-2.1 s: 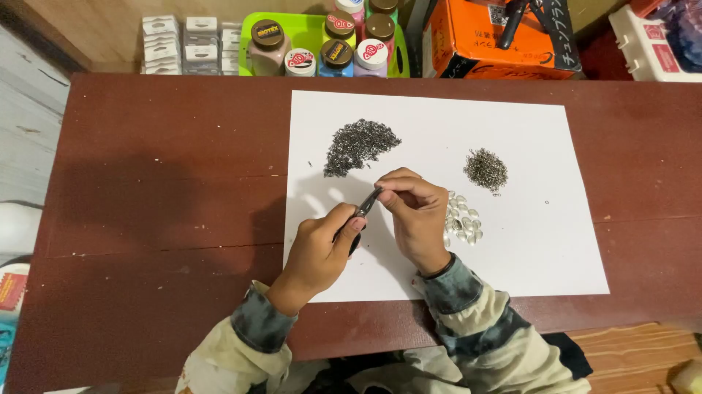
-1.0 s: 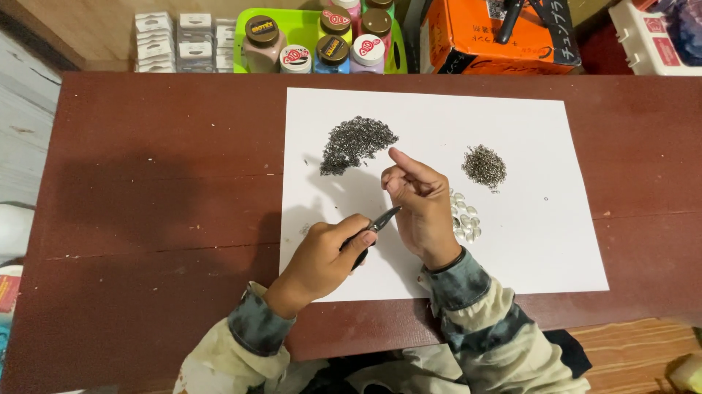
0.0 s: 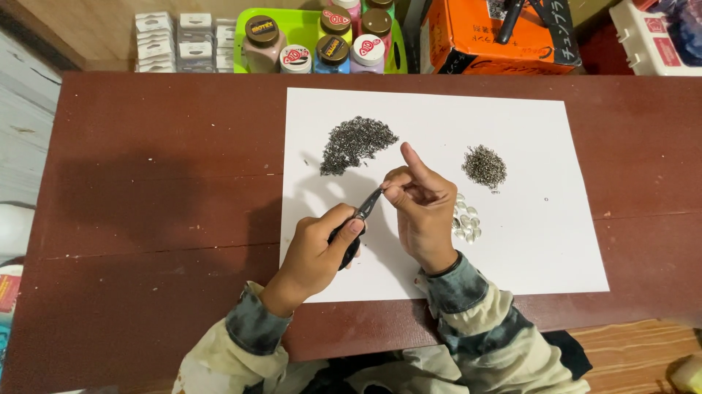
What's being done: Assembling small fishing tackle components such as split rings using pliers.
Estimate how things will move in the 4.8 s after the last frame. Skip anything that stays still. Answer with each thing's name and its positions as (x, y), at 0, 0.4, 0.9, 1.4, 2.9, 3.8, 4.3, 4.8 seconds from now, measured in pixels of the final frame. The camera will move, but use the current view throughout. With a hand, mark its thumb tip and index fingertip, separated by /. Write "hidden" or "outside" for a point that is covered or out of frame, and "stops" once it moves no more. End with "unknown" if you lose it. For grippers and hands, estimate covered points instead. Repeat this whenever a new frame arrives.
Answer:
black-handled pliers: (359, 217) (358, 217) (357, 218) (352, 208) (354, 210) (325, 192) (279, 162) (275, 159)
left hand: (356, 221)/(363, 238) (358, 222)/(366, 240) (354, 222)/(360, 237) (347, 212)/(349, 206) (351, 217)/(353, 229) (324, 200)/(324, 201) (278, 170)/(282, 175) (274, 166)/(276, 167)
right hand: (383, 190)/(408, 148) (384, 189)/(413, 145) (378, 192)/(404, 128) (384, 185)/(406, 124) (379, 186)/(407, 120) (381, 177)/(389, 140) (358, 182)/(354, 182) (320, 227)/(315, 227)

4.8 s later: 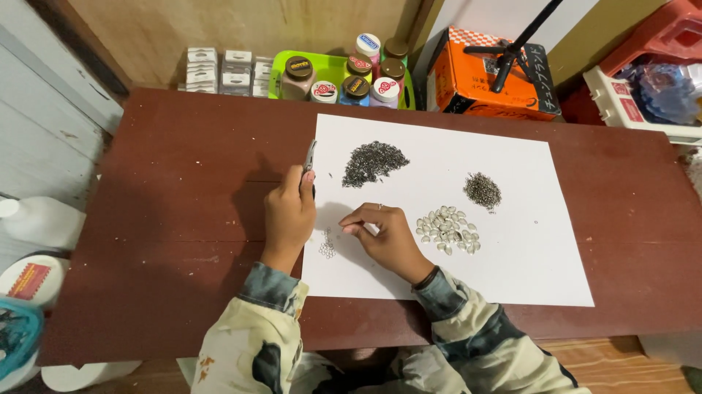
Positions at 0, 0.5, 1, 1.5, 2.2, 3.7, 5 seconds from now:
black-handled pliers: (308, 169) (311, 168) (312, 170) (313, 172) (370, 215) stops
left hand: (308, 174)/(308, 176) (313, 175)/(312, 179) (316, 179)/(313, 181) (314, 179)/(313, 184) (371, 217)/(372, 230) (366, 217)/(365, 233) (365, 218)/(363, 233)
right hand: (343, 227)/(340, 226) (342, 237)/(337, 236) (337, 235)/(339, 236) (344, 235)/(343, 231) (392, 187)/(391, 191) (384, 198)/(386, 192) (384, 200)/(384, 191)

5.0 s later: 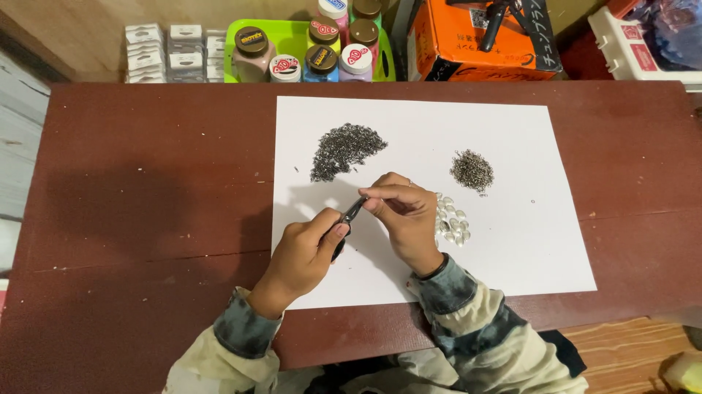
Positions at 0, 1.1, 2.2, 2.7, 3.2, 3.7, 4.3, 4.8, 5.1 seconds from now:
left hand: (341, 223)/(341, 238) (341, 225)/(342, 244) (343, 227)/(344, 239) (344, 225)/(348, 238) (339, 227)/(345, 238) (339, 226)/(346, 237) (341, 230)/(348, 246) (341, 227)/(343, 239) (333, 220)/(339, 216)
right hand: (361, 201)/(361, 190) (359, 205)/(360, 194) (362, 203)/(362, 195) (362, 200)/(362, 193) (367, 194)/(372, 188) (368, 199)/(375, 179) (368, 200)/(391, 155) (370, 199)/(389, 136) (371, 196)/(386, 135)

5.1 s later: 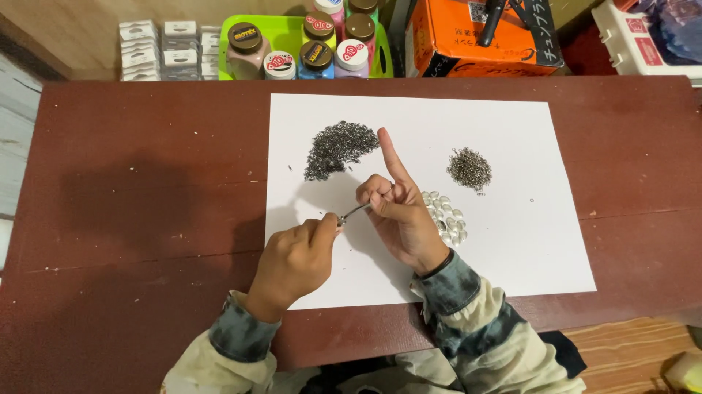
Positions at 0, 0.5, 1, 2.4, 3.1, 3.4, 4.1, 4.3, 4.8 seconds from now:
black-handled pliers: (341, 221) (342, 224) (340, 223) (436, 186) (242, 179) stops
left hand: (328, 222)/(335, 218) (336, 229)/(339, 233) (337, 229)/(337, 237) (440, 198)/(435, 194) (254, 178)/(262, 187) (253, 181)/(260, 189) (249, 181)/(257, 193) (250, 181)/(257, 197) (249, 182)/(257, 204)
right hand: (367, 198)/(383, 136) (367, 197)/(384, 136) (365, 197)/(384, 137) (488, 166)/(516, 117) (345, 181)/(345, 171) (346, 175)/(347, 173) (297, 231)/(291, 230) (293, 237)/(289, 237) (298, 243)/(301, 241)

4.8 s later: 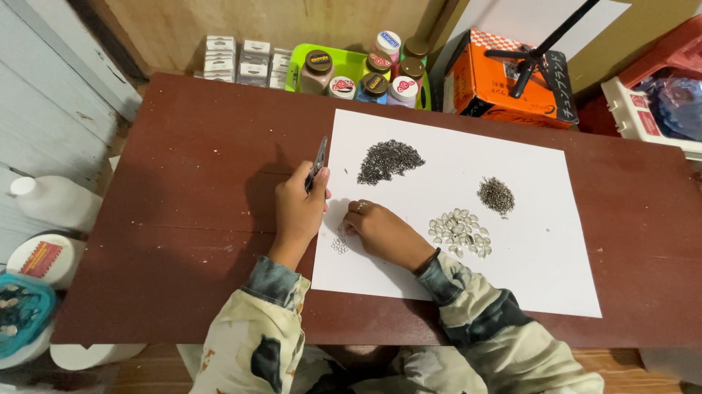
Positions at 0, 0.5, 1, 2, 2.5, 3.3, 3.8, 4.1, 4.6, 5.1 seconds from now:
black-handled pliers: (316, 169) (317, 168) (374, 205) (380, 208) (385, 213) stops
small metal swivel with split ring: hidden hidden (397, 188) (403, 190) (405, 193) (407, 197) stops
left hand: (324, 168)/(324, 189) (323, 169)/(324, 186) (373, 213)/(374, 211) (379, 217)/(377, 211) (384, 218)/(381, 226) (386, 221)/(390, 234) (386, 218)/(387, 226) (387, 218)/(389, 226) (386, 218)/(386, 231) (385, 220)/(386, 225)
right hand: (349, 231)/(350, 230) (356, 228)/(350, 222) (398, 188)/(396, 193) (402, 187)/(401, 190) (406, 190)/(405, 189) (403, 198)/(405, 191) stops

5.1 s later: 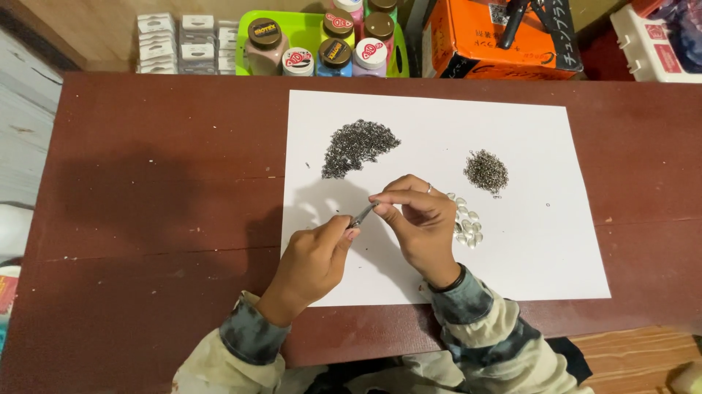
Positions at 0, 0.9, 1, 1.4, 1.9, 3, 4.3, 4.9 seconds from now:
left hand: (351, 229)/(355, 233) (353, 227)/(357, 237) (353, 228)/(356, 239) (350, 228)/(355, 240) (350, 226)/(354, 243) (340, 221)/(347, 214) (348, 225)/(349, 226) (347, 230)/(348, 241)
right hand: (372, 205)/(372, 199) (373, 203)/(373, 194) (371, 204)/(372, 194) (378, 198)/(382, 187) (376, 203)/(386, 182) (380, 200)/(389, 144) (380, 196)/(395, 137) (377, 199)/(394, 135)

